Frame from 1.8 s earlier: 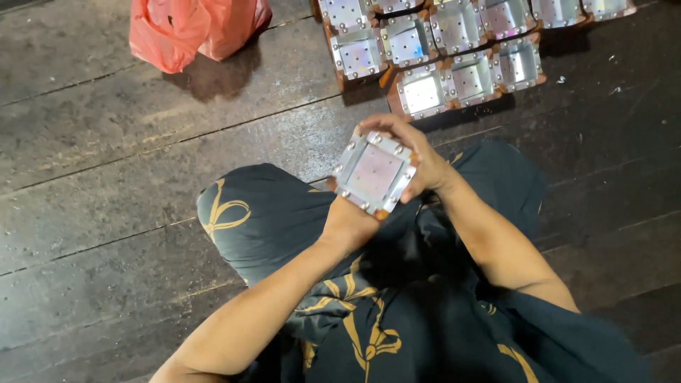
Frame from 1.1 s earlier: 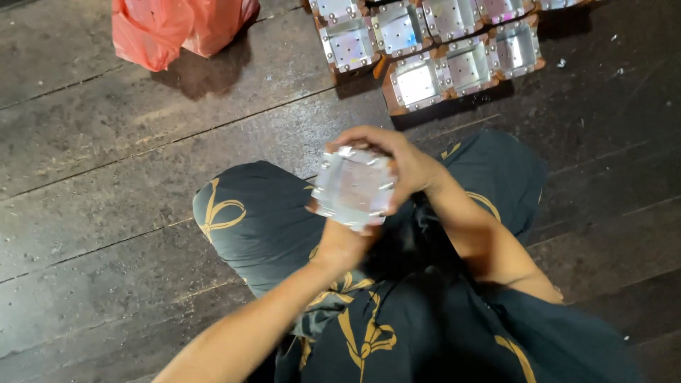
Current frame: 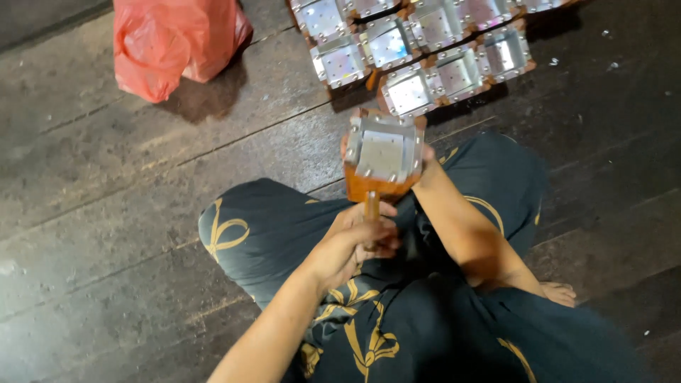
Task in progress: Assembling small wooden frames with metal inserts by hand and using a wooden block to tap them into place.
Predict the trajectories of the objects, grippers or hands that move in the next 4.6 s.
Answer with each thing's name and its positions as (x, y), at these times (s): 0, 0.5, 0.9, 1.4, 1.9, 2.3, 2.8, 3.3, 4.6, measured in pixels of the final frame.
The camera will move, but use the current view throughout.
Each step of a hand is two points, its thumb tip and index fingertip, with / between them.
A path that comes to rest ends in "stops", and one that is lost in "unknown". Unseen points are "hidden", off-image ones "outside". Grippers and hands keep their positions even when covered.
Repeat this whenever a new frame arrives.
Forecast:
wooden frame with metal insert and handle: (383, 156) (381, 154) (377, 165) (387, 153) (361, 169) (353, 143) (350, 124) (362, 132) (362, 132)
red plastic bag: (177, 40) (177, 40) (177, 40) (177, 40) (177, 40) (177, 40) (177, 40) (177, 40) (153, 37)
left hand: (393, 229)/(386, 225) (410, 223)/(418, 212) (388, 213)/(401, 209) (394, 235)/(403, 215) (369, 200)/(362, 180) (367, 170)/(355, 159) (357, 145)/(348, 136) (160, 102)/(111, 75) (179, 94)/(172, 103)
right hand: (419, 152)/(340, 121) (431, 116)/(337, 131) (436, 145)/(330, 162) (439, 119)/(357, 115) (410, 168)/(339, 129) (379, 144)/(373, 112) (386, 147)/(380, 130) (397, 138)/(395, 129) (423, 124)/(419, 119)

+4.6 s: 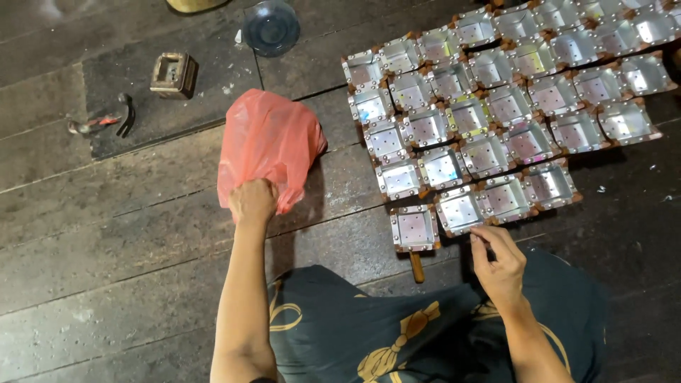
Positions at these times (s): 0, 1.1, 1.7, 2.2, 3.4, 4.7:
wooden frame with metal insert and handle: (414, 229) (414, 229) (414, 229) (381, 240) (330, 206) (324, 176)
wooden frame with metal insert: (459, 211) (459, 211) (459, 211) (459, 211) (459, 211) (406, 235)
short wooden handle: hidden (254, 217) (461, 263) (451, 254) (513, 237) (467, 232)
left hand: (272, 183)/(264, 189) (268, 223)/(260, 220) (411, 246)/(388, 231) (370, 250)/(356, 228) (327, 218)/(308, 208) (391, 259)/(390, 256)
right hand: (474, 233)/(469, 228) (472, 244)/(474, 232) (447, 256)/(447, 252) (433, 251)/(439, 250) (499, 234)/(500, 222) (462, 234)/(468, 223)

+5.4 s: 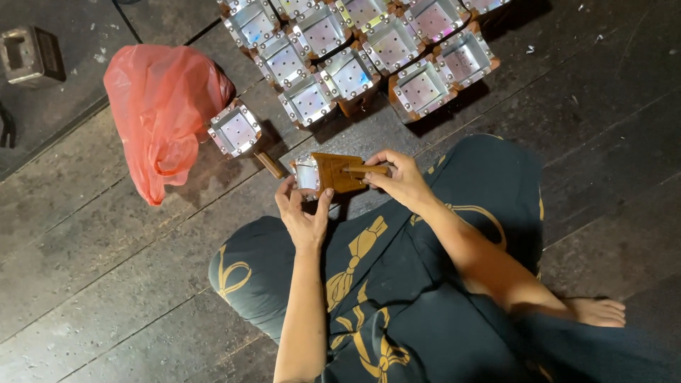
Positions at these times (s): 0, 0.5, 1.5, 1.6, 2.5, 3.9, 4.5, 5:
wooden frame with metal insert: (328, 173) (329, 177) (330, 191) stops
short wooden handle: (369, 170) (373, 175) (359, 198) (359, 198) (370, 201) (367, 194) stops
left hand: (333, 189)/(314, 194) (336, 189)/(318, 193) (340, 202)/(298, 163) (342, 196)/(305, 163) (346, 194)/(316, 167) (354, 196)/(326, 167) stops
right hand: (367, 177)/(368, 164) (370, 183)/(370, 169) (363, 202)/(359, 189) (360, 204)/(359, 191) (362, 191)/(363, 196) (362, 200)/(364, 193) (362, 196)/(367, 204) (359, 200)/(366, 205)

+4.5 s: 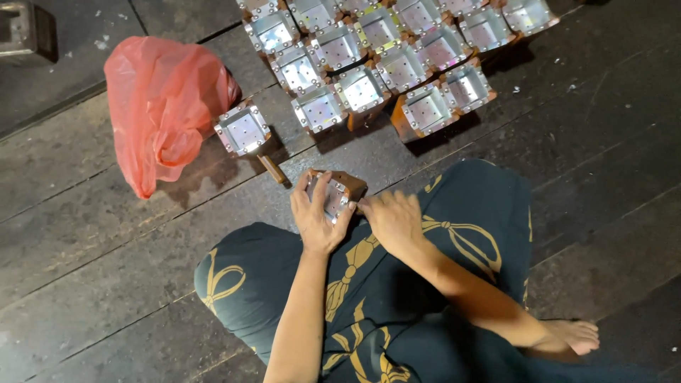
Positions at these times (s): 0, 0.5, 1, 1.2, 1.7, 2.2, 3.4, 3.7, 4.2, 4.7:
right hand: (363, 206)/(366, 215) (360, 211)/(364, 216) (365, 196)/(363, 219) (362, 203)/(370, 207) (363, 200)/(361, 219) (357, 204)/(365, 200) (360, 206)/(363, 217) (358, 208)/(364, 195) (358, 197)/(359, 214) (358, 203)/(364, 198)

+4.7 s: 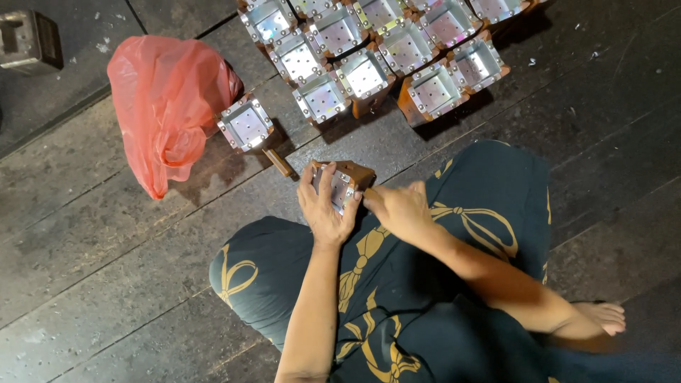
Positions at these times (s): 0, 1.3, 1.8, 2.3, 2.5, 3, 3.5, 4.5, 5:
right hand: (367, 195)/(373, 189) (372, 186)/(369, 203) (373, 197)/(374, 191) (373, 200)/(373, 185) (372, 200)/(374, 192) (370, 204)/(370, 184) (376, 189)/(373, 199) (371, 197)/(375, 189) (372, 203)/(374, 188)

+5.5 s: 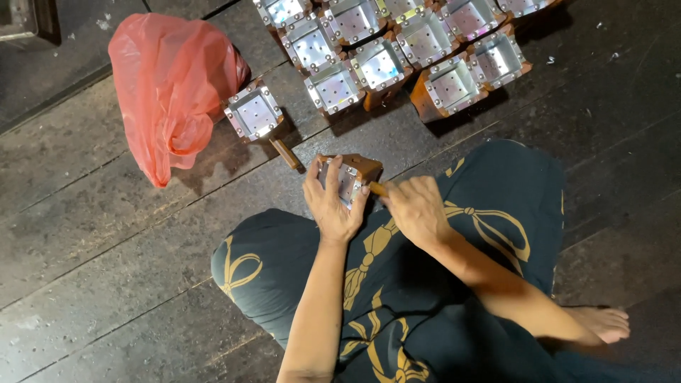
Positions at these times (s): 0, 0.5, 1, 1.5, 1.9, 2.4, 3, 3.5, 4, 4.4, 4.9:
wooden frame with metal insert: (348, 179) (348, 179) (347, 178) (347, 178) (347, 180) (347, 179) (346, 175) (370, 187) (366, 187) (372, 189) (378, 199)
short wooden handle: (380, 189) (376, 190) (377, 188) (374, 189) (381, 192) (380, 192) (384, 185) (378, 171) (382, 178) (394, 179) (411, 182)
left hand: (370, 187)/(343, 157) (355, 185)/(339, 157) (353, 183)/(339, 155) (355, 184)/(339, 156) (354, 184)/(339, 156) (355, 184)/(341, 156) (362, 185)/(339, 153) (344, 169)/(338, 154) (348, 164)/(343, 153) (356, 170)/(334, 145) (318, 193)/(322, 141)
right hand: (381, 201)/(382, 183) (379, 203)/(380, 180) (377, 198)/(375, 180) (375, 199)/(378, 180) (379, 198)/(377, 176) (376, 195)/(376, 180) (378, 188)/(381, 178) (383, 122)/(361, 130) (393, 127)/(377, 154) (406, 116)/(398, 138) (448, 123)/(425, 139)

